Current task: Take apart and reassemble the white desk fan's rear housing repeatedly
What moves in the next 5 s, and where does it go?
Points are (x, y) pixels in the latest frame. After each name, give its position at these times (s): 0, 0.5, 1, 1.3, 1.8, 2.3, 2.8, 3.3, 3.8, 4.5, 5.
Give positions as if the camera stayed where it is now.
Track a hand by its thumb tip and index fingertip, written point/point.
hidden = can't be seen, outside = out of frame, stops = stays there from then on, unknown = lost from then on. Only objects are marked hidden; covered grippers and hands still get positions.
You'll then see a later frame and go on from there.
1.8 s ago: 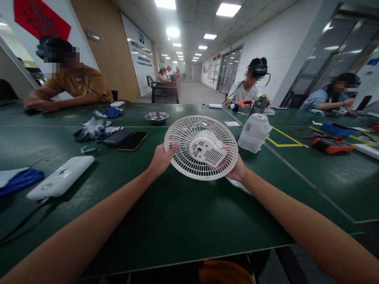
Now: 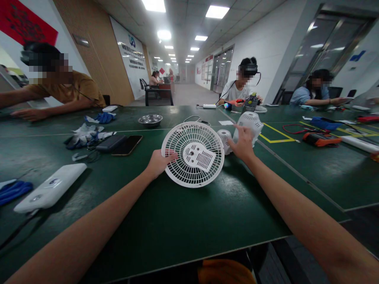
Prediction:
stack of white fan housings: (249, 129) (247, 130) (246, 130) (246, 130) (241, 116) (237, 122) (250, 127) (251, 130) (247, 130) stops
white vented rear housing: hidden hidden hidden hidden hidden hidden hidden (256, 118) (256, 116) (254, 115) (243, 115)
right hand: (229, 139)/(235, 125) (243, 143)/(254, 133) (241, 143)/(252, 132) (242, 142)/(252, 134) (233, 133)/(248, 126) (232, 136)/(245, 129) (246, 137)/(259, 130) (252, 130)/(267, 121) (253, 129)/(267, 119) (251, 130)/(268, 118) (241, 131)/(259, 115)

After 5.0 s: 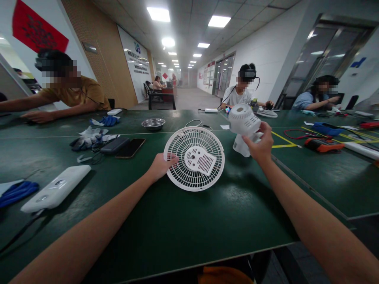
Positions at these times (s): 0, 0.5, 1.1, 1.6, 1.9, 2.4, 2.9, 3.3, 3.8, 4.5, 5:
white round fan grille with motor: (194, 159) (194, 159) (194, 158) (194, 158) (193, 157) (195, 152) (187, 171) (189, 171) (189, 172) (189, 173) (189, 175)
white vented rear housing: (244, 121) (215, 144) (214, 144) (214, 144) (214, 144) (214, 144) (214, 144) (214, 144) (214, 144) (198, 146) (197, 154)
left hand: (179, 158)/(178, 158) (179, 159)/(178, 160) (179, 158)/(177, 160) (178, 159)/(178, 160) (177, 155)/(176, 157) (161, 143)/(175, 154) (176, 155)/(180, 156) (177, 155)/(179, 156) (176, 155)/(178, 156) (176, 155)/(178, 156) (177, 154)/(175, 147)
right hand: (242, 136)/(259, 121) (217, 151)/(225, 143) (219, 145)/(220, 157) (212, 150)/(203, 162) (209, 152)/(203, 160) (211, 153)/(216, 152) (203, 170)/(206, 159) (216, 152)/(219, 140) (216, 153)/(223, 140) (207, 158)/(213, 138) (205, 168)/(206, 141)

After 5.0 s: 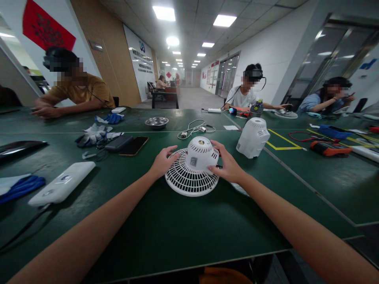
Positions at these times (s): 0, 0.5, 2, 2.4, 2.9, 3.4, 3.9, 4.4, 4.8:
white round fan grille with motor: (192, 175) (192, 185) (194, 181) (194, 181) (194, 181) (194, 181) (194, 175) (200, 152) (198, 157)
white vented rear housing: (201, 154) (200, 159) (198, 160) (199, 160) (199, 162) (199, 161) (203, 155) (212, 158) (210, 158)
left hand: (180, 153)/(178, 147) (193, 174)/(192, 157) (199, 182)/(192, 141) (199, 180)/(195, 144) (195, 186)/(194, 145) (196, 180)/(192, 144) (177, 152)/(179, 149) (170, 146)/(177, 147) (184, 156)/(183, 157)
right hand: (208, 168)/(210, 141) (207, 173)/(206, 147) (208, 177)/(204, 146) (210, 177)/(204, 147) (207, 180)/(204, 146) (208, 177)/(205, 144) (212, 169)/(211, 141) (219, 149)/(210, 145) (215, 152)/(209, 157)

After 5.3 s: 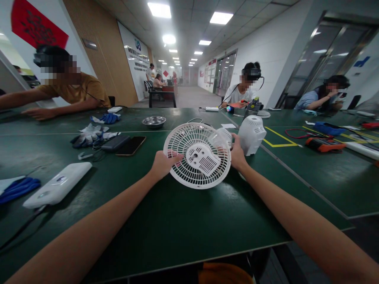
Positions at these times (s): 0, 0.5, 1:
white round fan grille with motor: (197, 155) (188, 152) (189, 152)
white vented rear housing: (221, 140) (226, 146) (226, 146)
right hand: (219, 148)/(226, 134) (242, 139)/(249, 124) (242, 146)/(259, 135)

